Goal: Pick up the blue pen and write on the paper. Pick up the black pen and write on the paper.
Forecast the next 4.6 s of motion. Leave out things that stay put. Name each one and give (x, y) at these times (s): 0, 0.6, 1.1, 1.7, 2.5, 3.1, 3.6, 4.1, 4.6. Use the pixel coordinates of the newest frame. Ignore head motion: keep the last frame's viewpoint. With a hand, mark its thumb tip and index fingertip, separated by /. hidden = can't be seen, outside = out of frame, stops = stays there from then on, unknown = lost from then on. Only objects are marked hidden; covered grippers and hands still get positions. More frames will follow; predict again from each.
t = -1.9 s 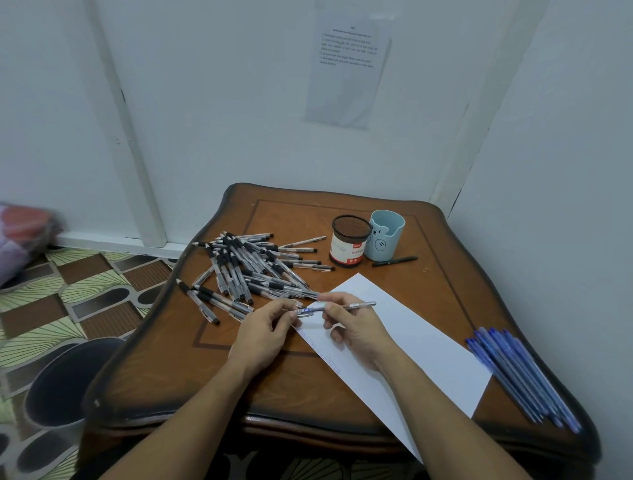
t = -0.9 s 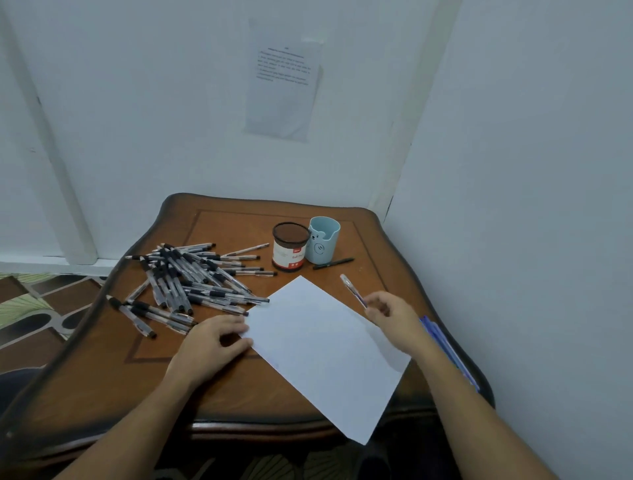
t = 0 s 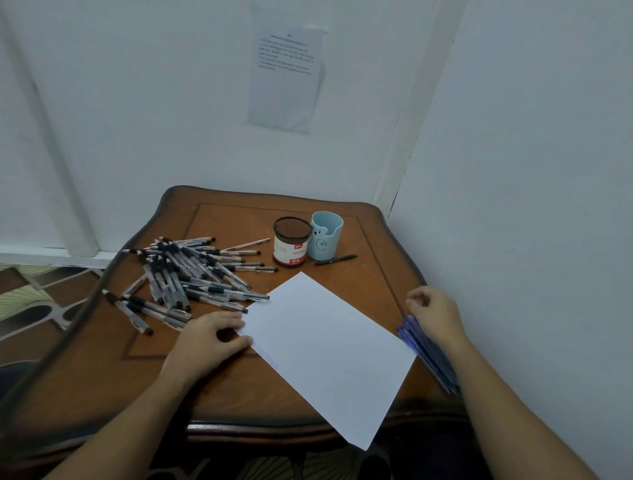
solid black pen: (336, 260) (334, 263) (321, 276) (314, 328) (306, 338) (309, 337) (309, 336) (320, 324) (307, 308)
right hand: (407, 301)/(405, 296) (332, 263)/(325, 259) (314, 274)/(315, 276) (290, 320)/(292, 334) (279, 344)/(297, 355) (281, 341)/(302, 353) (282, 339)/(301, 351) (293, 310)/(296, 329) (291, 313)/(284, 323)

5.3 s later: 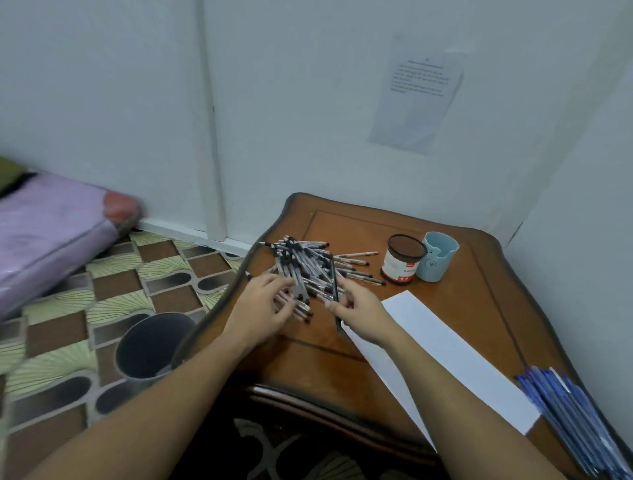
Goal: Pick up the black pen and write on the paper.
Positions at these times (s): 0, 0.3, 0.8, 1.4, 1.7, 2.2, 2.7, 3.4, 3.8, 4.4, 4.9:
solid black pen: (335, 292) (225, 283) (137, 362) hidden hidden hidden hidden hidden hidden hidden hidden
clear pen with black grip: hidden hidden hidden hidden (335, 304) (406, 309) (444, 351) (428, 355) stops
left hand: (294, 299)/(295, 281) (189, 318)/(187, 297) (142, 310)/(135, 287) (302, 306)/(304, 289) (340, 329)/(341, 310) (364, 341)/(350, 319) stops
right hand: (325, 300)/(332, 271) (218, 288)/(216, 273) (171, 300)/(179, 285) (342, 296)/(335, 296) (350, 312)/(350, 314) (424, 279)/(420, 274) (439, 306)/(418, 312) (385, 339)/(393, 351) (388, 354)/(407, 365) (391, 358)/(409, 368) (395, 356)/(416, 366)

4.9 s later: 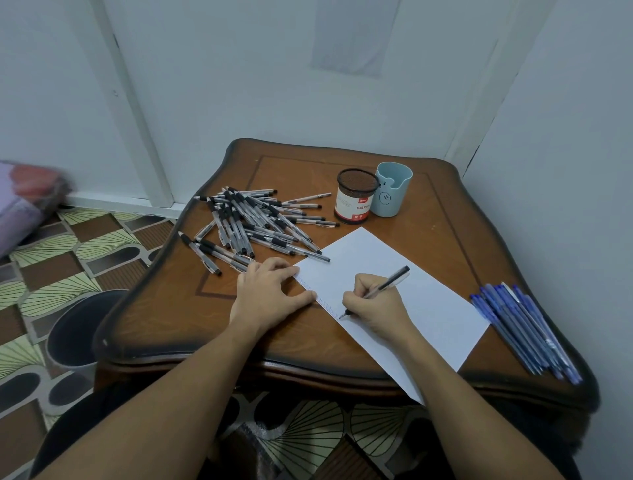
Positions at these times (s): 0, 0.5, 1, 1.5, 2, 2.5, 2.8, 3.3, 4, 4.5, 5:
clear pen with black grip: (375, 292) (374, 292) (374, 291) (400, 280) (377, 280) (406, 244) (401, 243) stops
clear pen with black grip: (304, 251) (304, 251) (304, 251) (304, 251) (304, 251) (304, 251) (304, 251) (324, 244) (397, 262) (378, 292) (375, 295)
right hand: (348, 297)/(368, 303) (346, 298)/(367, 303) (349, 297)/(369, 303) (372, 262)/(368, 288) (371, 257)/(358, 269) (396, 242)/(404, 229) (396, 236)/(399, 227) (327, 246)/(328, 243) (410, 231)/(371, 251) (342, 289)/(345, 294) (344, 301)/(365, 310)

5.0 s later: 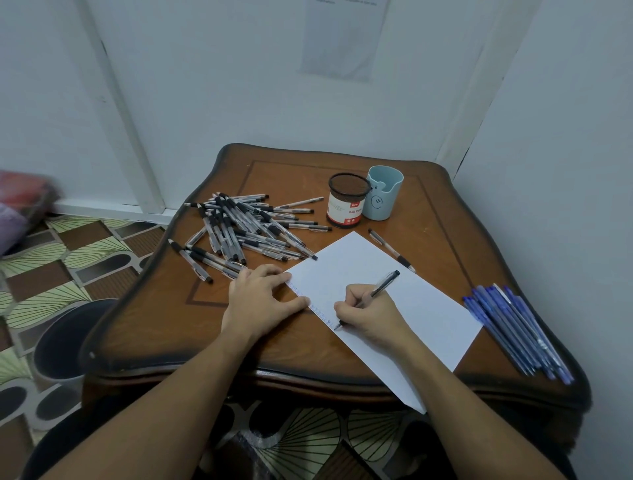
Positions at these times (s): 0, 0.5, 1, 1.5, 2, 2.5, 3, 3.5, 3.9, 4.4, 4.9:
clear pen with black grip: (368, 300) (367, 300) (369, 300) (370, 299) (386, 291) (374, 295) (383, 267) (397, 243) stops
clear pen with black grip: (297, 243) (297, 243) (297, 243) (297, 243) (297, 243) (297, 243) (297, 243) (297, 243) (294, 244) (345, 223) (387, 259)
right hand: (336, 306)/(358, 316) (336, 306)/(356, 316) (339, 305)/(359, 315) (339, 304)/(360, 315) (352, 285)/(359, 303) (370, 265)/(353, 274) (374, 249)/(372, 261) (383, 230)/(390, 236) (309, 249)/(313, 250) (363, 202)/(360, 200) (382, 225)/(366, 227)

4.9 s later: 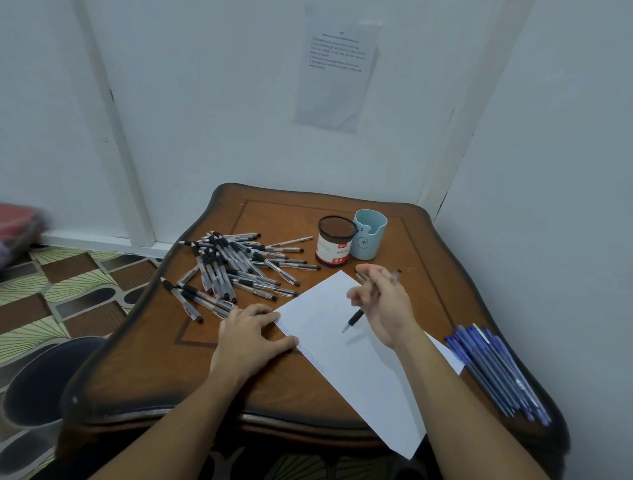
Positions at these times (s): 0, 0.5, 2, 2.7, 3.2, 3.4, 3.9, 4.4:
clear pen with black grip: (372, 301) (370, 325) (360, 337) (358, 344) stops
right hand: (368, 268)/(353, 270) (351, 303)/(337, 319) (330, 326)/(336, 341) (333, 349)/(350, 360) (333, 348)/(351, 359) (333, 347)/(352, 357) stops

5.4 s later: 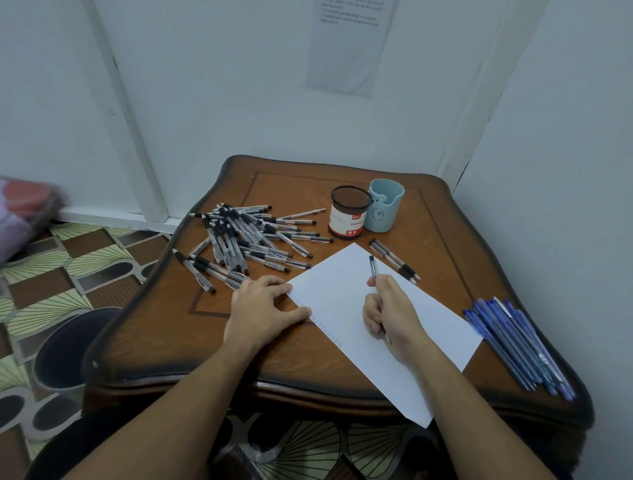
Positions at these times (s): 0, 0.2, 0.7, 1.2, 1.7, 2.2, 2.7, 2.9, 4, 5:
clear pen with black grip: (378, 295) (378, 296) (403, 256) stops
clear pen with black grip: (294, 244) (294, 244) (294, 244) (291, 242) (362, 219) (391, 280) (370, 306) (374, 312) (352, 310) (353, 309)
white sheet of paper: (384, 321) (384, 321) (384, 321) (384, 321) (374, 317) (373, 315) stops
left hand: (311, 303)/(291, 281) (312, 304)/(292, 281) (309, 301)/(290, 277) (306, 297)/(287, 275) (302, 294)/(293, 279) (301, 294)/(289, 277) (301, 295)/(289, 277) (297, 294)/(287, 280) (288, 288)/(276, 276) (289, 289)/(277, 277)
right hand: (378, 274)/(361, 284) (374, 279)/(365, 275) (405, 248)/(401, 245) (301, 247)/(303, 248) (377, 199)/(374, 194) (385, 242)/(364, 251) (344, 289)/(342, 302) (332, 302)/(339, 312) (325, 318)/(346, 326) (326, 317)/(347, 322)

